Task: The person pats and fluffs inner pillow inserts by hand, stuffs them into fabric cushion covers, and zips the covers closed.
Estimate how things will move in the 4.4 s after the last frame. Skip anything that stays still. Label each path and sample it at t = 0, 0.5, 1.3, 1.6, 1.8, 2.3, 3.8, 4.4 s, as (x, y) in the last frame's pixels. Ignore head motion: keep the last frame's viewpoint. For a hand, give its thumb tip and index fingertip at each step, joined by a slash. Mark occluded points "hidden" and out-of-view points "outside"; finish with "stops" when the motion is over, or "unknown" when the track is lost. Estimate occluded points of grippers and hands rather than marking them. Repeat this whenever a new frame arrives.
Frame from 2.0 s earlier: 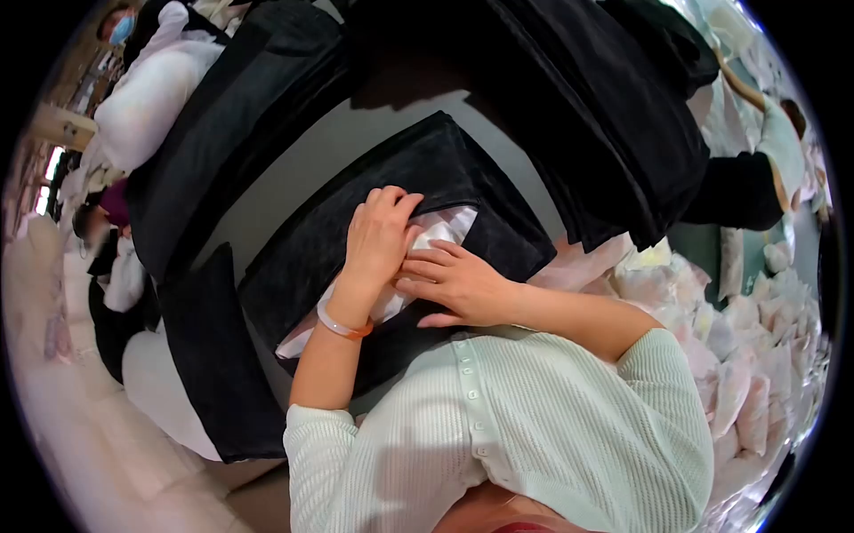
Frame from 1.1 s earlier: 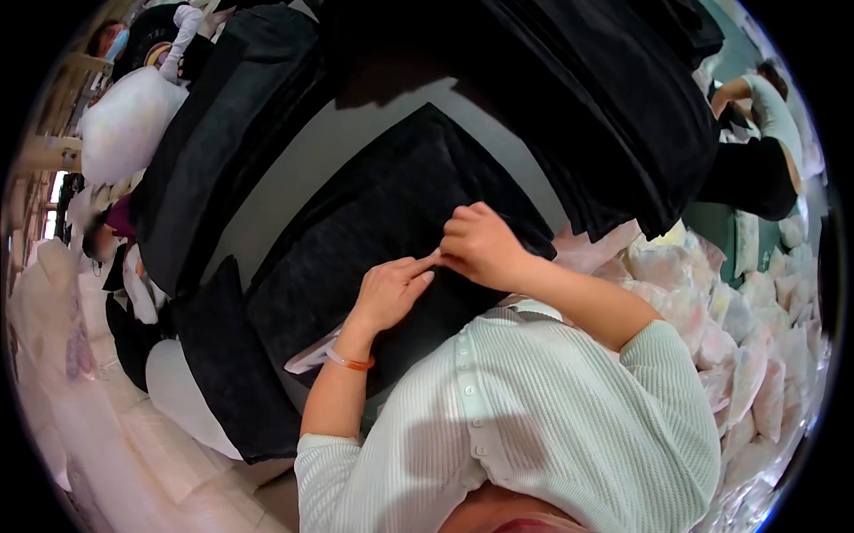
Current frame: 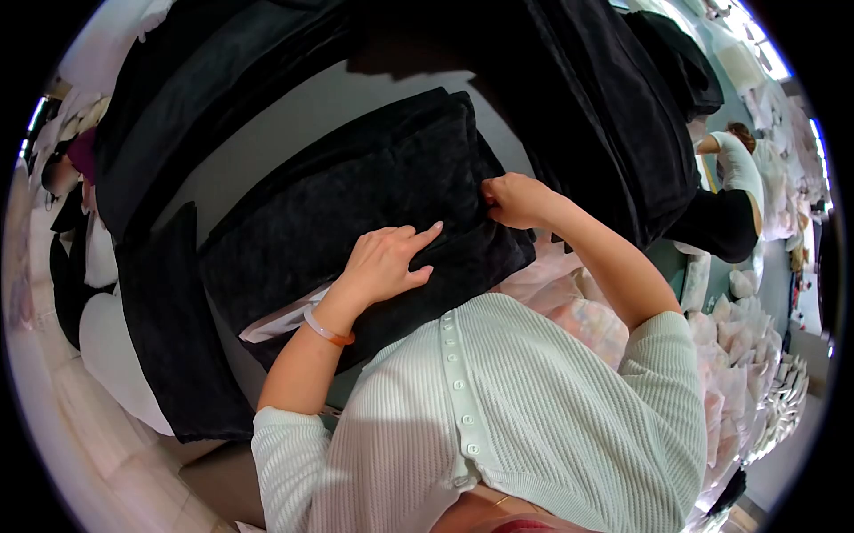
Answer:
black velvet cushion: (367, 233) (363, 234) (363, 231) (365, 232) (368, 230) (361, 250) (305, 290) (287, 303)
left hand: (425, 268)/(438, 224) (424, 268)/(439, 224) (475, 230)/(479, 218) (478, 227)/(478, 220) (475, 221)/(473, 214) (425, 244)/(427, 245) (289, 341)/(277, 327) (291, 336)/(279, 341)
right hand: (494, 211)/(493, 202) (498, 218)/(508, 217) (485, 213)/(492, 227) (495, 197)/(494, 216) (492, 228)/(486, 212) (498, 209)/(494, 201) (276, 315)/(268, 307) (284, 329)/(274, 328)

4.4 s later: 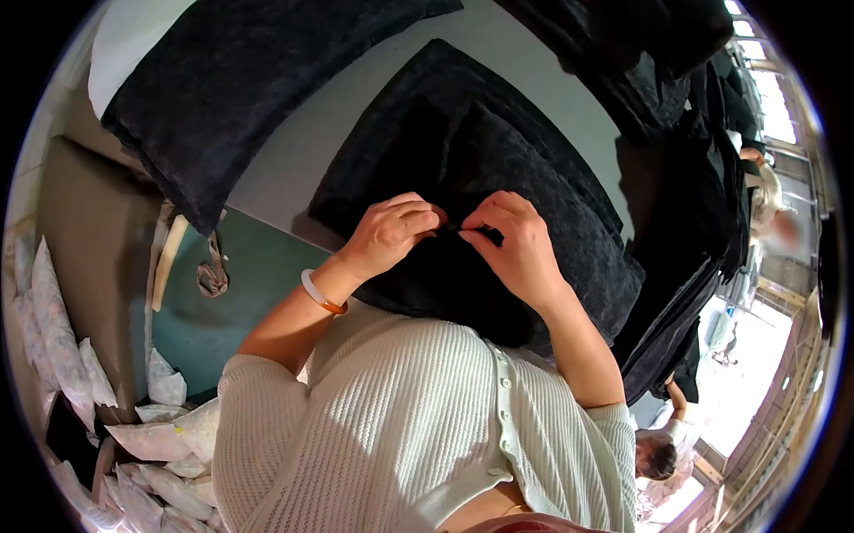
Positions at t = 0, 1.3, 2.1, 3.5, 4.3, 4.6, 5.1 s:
black velvet cushion: (507, 233) (491, 226) (492, 225) (540, 250) (553, 265) (550, 266) (544, 256)
left hand: (427, 229)/(427, 225) (430, 226)/(431, 217) (424, 228)/(421, 218) (457, 234)/(445, 226) (452, 229)/(445, 227) (433, 212)/(427, 211) (445, 212)/(444, 208)
right hand: (469, 238)/(468, 226) (456, 229)/(468, 227) (455, 219)/(461, 215) (486, 273)/(495, 266) (494, 299)/(502, 295) (512, 257)/(524, 248) (471, 242)/(491, 226)

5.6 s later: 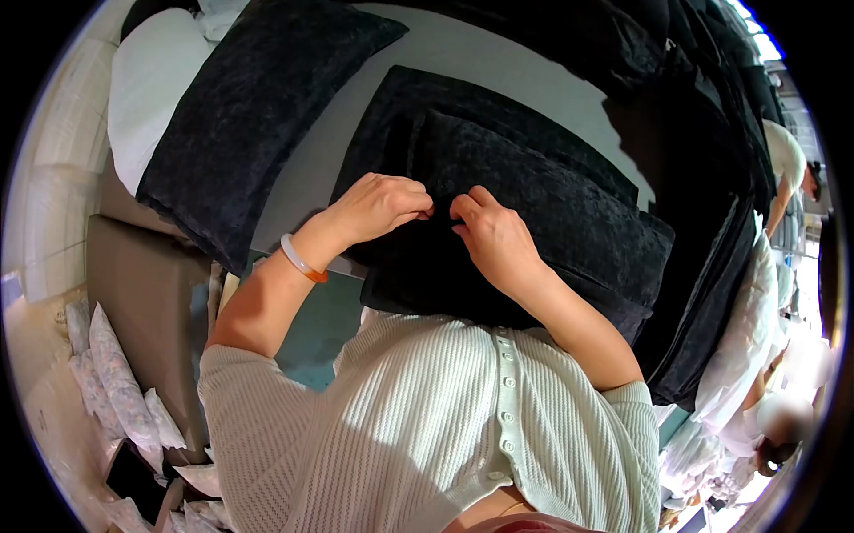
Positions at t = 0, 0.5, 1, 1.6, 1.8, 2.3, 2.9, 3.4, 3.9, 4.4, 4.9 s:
black velvet cushion: (520, 227) (524, 231) (528, 236) (546, 253) (564, 264) (561, 256) (582, 217) (546, 205) (577, 207) (655, 256) (620, 249)
left hand: (422, 213)/(418, 209) (417, 213)/(411, 214) (418, 216)/(409, 215) (426, 212)/(425, 200) (427, 204)/(424, 192) (445, 177)/(416, 152) (403, 155)/(404, 161) (403, 157)/(395, 161) (553, 187)/(558, 146) (623, 224)/(637, 191) (602, 203)/(615, 173)
right hand: (458, 228)/(462, 218) (471, 237)/(475, 229) (467, 253)/(464, 246) (458, 225)/(468, 222) (531, 265)/(555, 259) (662, 279)/(656, 284) (654, 297)/(635, 287) (631, 277)/(626, 287) (598, 218)/(620, 187) (647, 240)/(677, 213) (657, 268)/(658, 274)

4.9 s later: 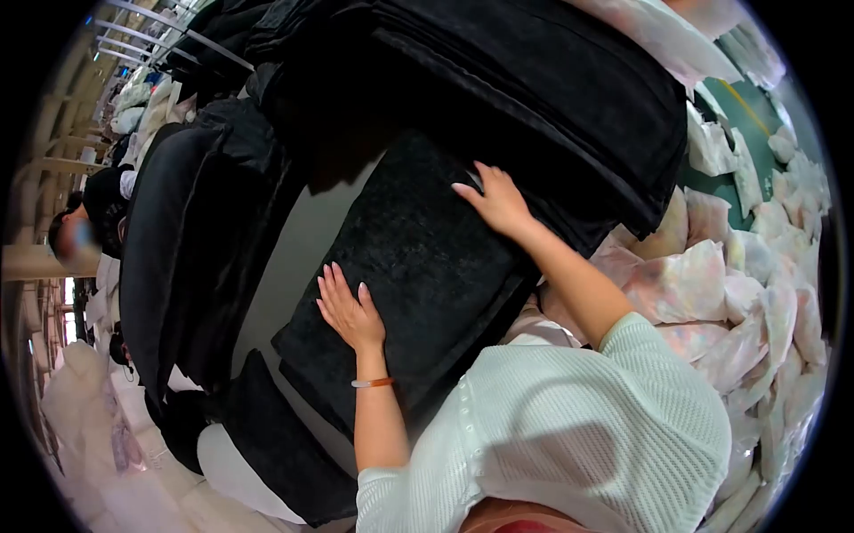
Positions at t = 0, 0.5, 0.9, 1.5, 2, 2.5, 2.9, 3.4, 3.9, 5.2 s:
black velvet cushion: (407, 273) (407, 276) (372, 292) (363, 317) (382, 312) (253, 502) (267, 487) (274, 464) (254, 482) hidden
left hand: (362, 286)/(335, 266) (365, 281)/(335, 264) (356, 283)/(323, 268) (346, 336)/(312, 332) (338, 394)/(342, 405) outside outside/(319, 532) (261, 519)/(256, 516) outside/(248, 526) unknown
right hand: (457, 187)/(476, 169) (447, 162)/(444, 145) (394, 252)/(374, 211) (444, 238)/(443, 192) (509, 208)/(512, 203) (265, 333)/(259, 321) (301, 452)/(307, 437) (287, 454)/(290, 446) (317, 461)/(306, 450) unknown

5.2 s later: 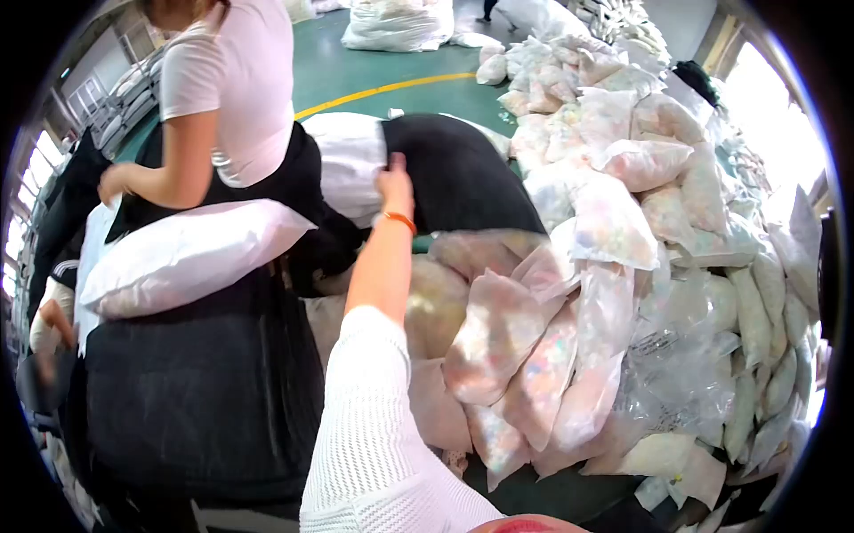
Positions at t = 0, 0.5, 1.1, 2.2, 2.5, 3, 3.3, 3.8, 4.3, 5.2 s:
black velvet cushion: hidden hidden (390, 82) (336, 156) hidden hidden hidden hidden hidden hidden
white pillow insert with multicolored foam filling: (496, 333) (496, 333) (496, 333) (496, 333) (496, 333) (496, 333) (496, 333) (496, 333) (497, 327) (302, 470)

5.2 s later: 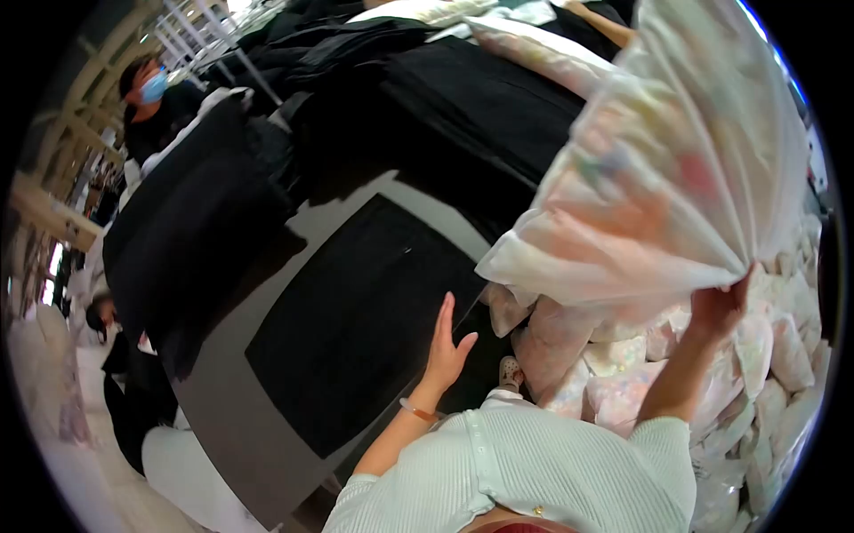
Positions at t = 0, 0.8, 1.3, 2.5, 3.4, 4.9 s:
white pillow insert with multicolored foam filling: (660, 180) (353, 331) (339, 293) (306, 321) (286, 344) (296, 342)
left hand: (474, 335)/(447, 297) (254, 410)/(275, 395) (252, 373)/(230, 361) (303, 321)/(276, 312) (271, 387)/(257, 380) (278, 399)/(290, 378)
right hand: (745, 276)/(746, 253) (377, 286)/(370, 275) (465, 198)/(469, 186) (350, 308)/(319, 271) (340, 312)/(315, 283) (297, 395)/(293, 402)

